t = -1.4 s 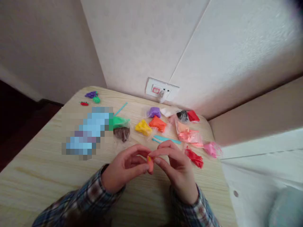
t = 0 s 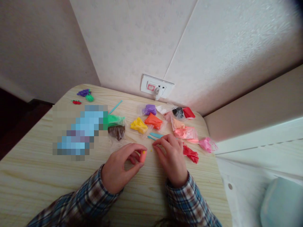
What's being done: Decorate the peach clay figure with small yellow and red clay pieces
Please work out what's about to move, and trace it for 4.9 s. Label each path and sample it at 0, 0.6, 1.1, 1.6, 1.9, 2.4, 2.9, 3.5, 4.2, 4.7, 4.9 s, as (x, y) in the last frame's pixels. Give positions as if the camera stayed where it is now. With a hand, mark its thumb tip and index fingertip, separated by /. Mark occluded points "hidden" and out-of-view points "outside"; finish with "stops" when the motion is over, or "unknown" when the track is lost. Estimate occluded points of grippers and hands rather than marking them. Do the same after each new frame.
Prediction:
bag of salmon-pink clay: (180, 133) (180, 133) (180, 133) (180, 133) (180, 133) (179, 134) (161, 132) (159, 138) (178, 137) stops
left hand: (141, 160)/(147, 152) (138, 161)/(146, 155) (138, 160)/(144, 152) (136, 154)/(140, 145) (133, 146)/(137, 141) (140, 140)/(144, 135) (155, 139)/(154, 126) (146, 137)/(146, 128) (136, 132)/(138, 129) stops
right hand: (156, 146)/(153, 146) (155, 147)/(152, 147) (155, 147)/(151, 147) (162, 141)/(158, 141) (182, 134)/(179, 131) (192, 135)/(190, 136) (176, 137)/(174, 140) (174, 139)/(171, 146) (189, 132)/(188, 129) (194, 132)/(194, 131) (194, 135)/(192, 137)

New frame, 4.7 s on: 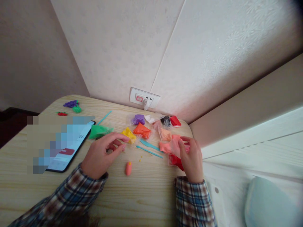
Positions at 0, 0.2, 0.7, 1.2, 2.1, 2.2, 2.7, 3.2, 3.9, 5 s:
bag of orange-red clay: (142, 131) (142, 131) (142, 131) (142, 131) (142, 132) (143, 133) (133, 145) (121, 149) (118, 155) (108, 168)
left hand: (126, 145)/(128, 142) (126, 144)/(128, 141) (125, 142)/(125, 140) (123, 142)/(125, 139) (124, 145)/(130, 141) (126, 145)/(130, 137) (136, 153)/(134, 129) (126, 149)/(131, 132) (129, 151)/(130, 149) (126, 163)/(125, 158)
right hand: (180, 141)/(180, 139) (180, 143)/(179, 145) (185, 157)/(182, 156) (165, 148)/(162, 143) (155, 136)/(153, 138) (155, 136)/(153, 139) (148, 144)/(147, 147) (137, 155)/(133, 156) (134, 156)/(128, 153) (126, 163)/(123, 167)

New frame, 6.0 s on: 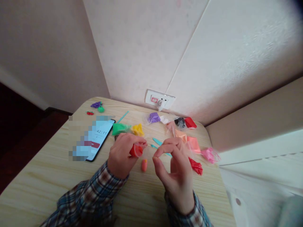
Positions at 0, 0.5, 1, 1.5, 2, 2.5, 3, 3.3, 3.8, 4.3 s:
peach clay figure: (144, 165) (144, 165) (144, 165) (144, 165) (144, 165) (144, 165) (144, 165) (144, 165) (144, 165) (145, 158)
bag of orange-red clay: (137, 150) (145, 127) (143, 122) (136, 119) stops
tiny red clay piece: (154, 158) (158, 152) (161, 148) (165, 144) (164, 146) (164, 149) hidden hidden hidden hidden
left hand: (145, 145)/(145, 144) (148, 129)/(155, 116) (149, 130)/(155, 119) (162, 146)/(164, 144) (161, 148)/(162, 145) (162, 149)/(164, 148) (152, 143)/(156, 144) (141, 147)/(145, 148) (150, 186)/(146, 166) (146, 164)/(149, 155)
right hand: (155, 155)/(155, 157) (186, 138)/(186, 143) (181, 139)/(181, 135) (168, 141)/(170, 134) (166, 140)/(166, 135) (166, 142)/(164, 136) (164, 143)/(161, 145) (169, 142)/(173, 150) (169, 142)/(167, 140) (175, 142)/(175, 149)

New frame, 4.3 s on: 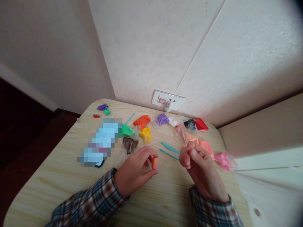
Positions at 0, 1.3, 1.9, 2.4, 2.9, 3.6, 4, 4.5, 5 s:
tiny red clay piece: hidden (163, 155) (163, 156) (161, 156) (159, 157) stops
left hand: (155, 170)/(158, 160) (156, 162)/(157, 153) (157, 165)/(159, 155) (157, 165)/(159, 154) (158, 166)/(161, 156) stops
right hand: (189, 149)/(188, 156) (168, 154)/(164, 158) (166, 155)/(165, 162) (164, 156)/(159, 157) (161, 157)/(159, 158) (161, 156)/(158, 154) (160, 158)/(157, 154) (161, 159)/(155, 155) (160, 159)/(155, 156)

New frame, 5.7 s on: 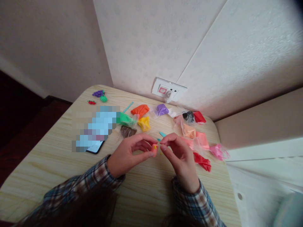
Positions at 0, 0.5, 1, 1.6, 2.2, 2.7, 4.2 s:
right hand: (161, 144)/(161, 145) (165, 152)/(155, 144) (167, 153)/(156, 143) (166, 155)/(156, 146) (164, 151)/(155, 145) (165, 151)/(156, 145) (167, 151)/(157, 146)

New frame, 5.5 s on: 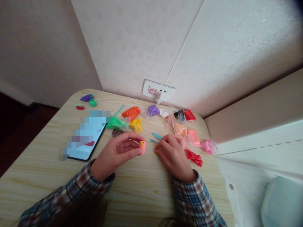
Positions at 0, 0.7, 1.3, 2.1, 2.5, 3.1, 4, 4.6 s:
peach clay figure: (142, 148) (146, 154) (149, 158) stops
tiny red clay piece: (143, 144) (147, 151) (151, 155) stops
left hand: (144, 151)/(144, 142) (148, 158)/(148, 148) (151, 164)/(151, 153) stops
right hand: (157, 150)/(156, 150) (158, 151)/(157, 152) (155, 155)/(153, 154) (155, 155)/(153, 155) (155, 155)/(156, 154) (162, 158)/(155, 153) (162, 159)/(153, 153) (162, 159)/(155, 156)

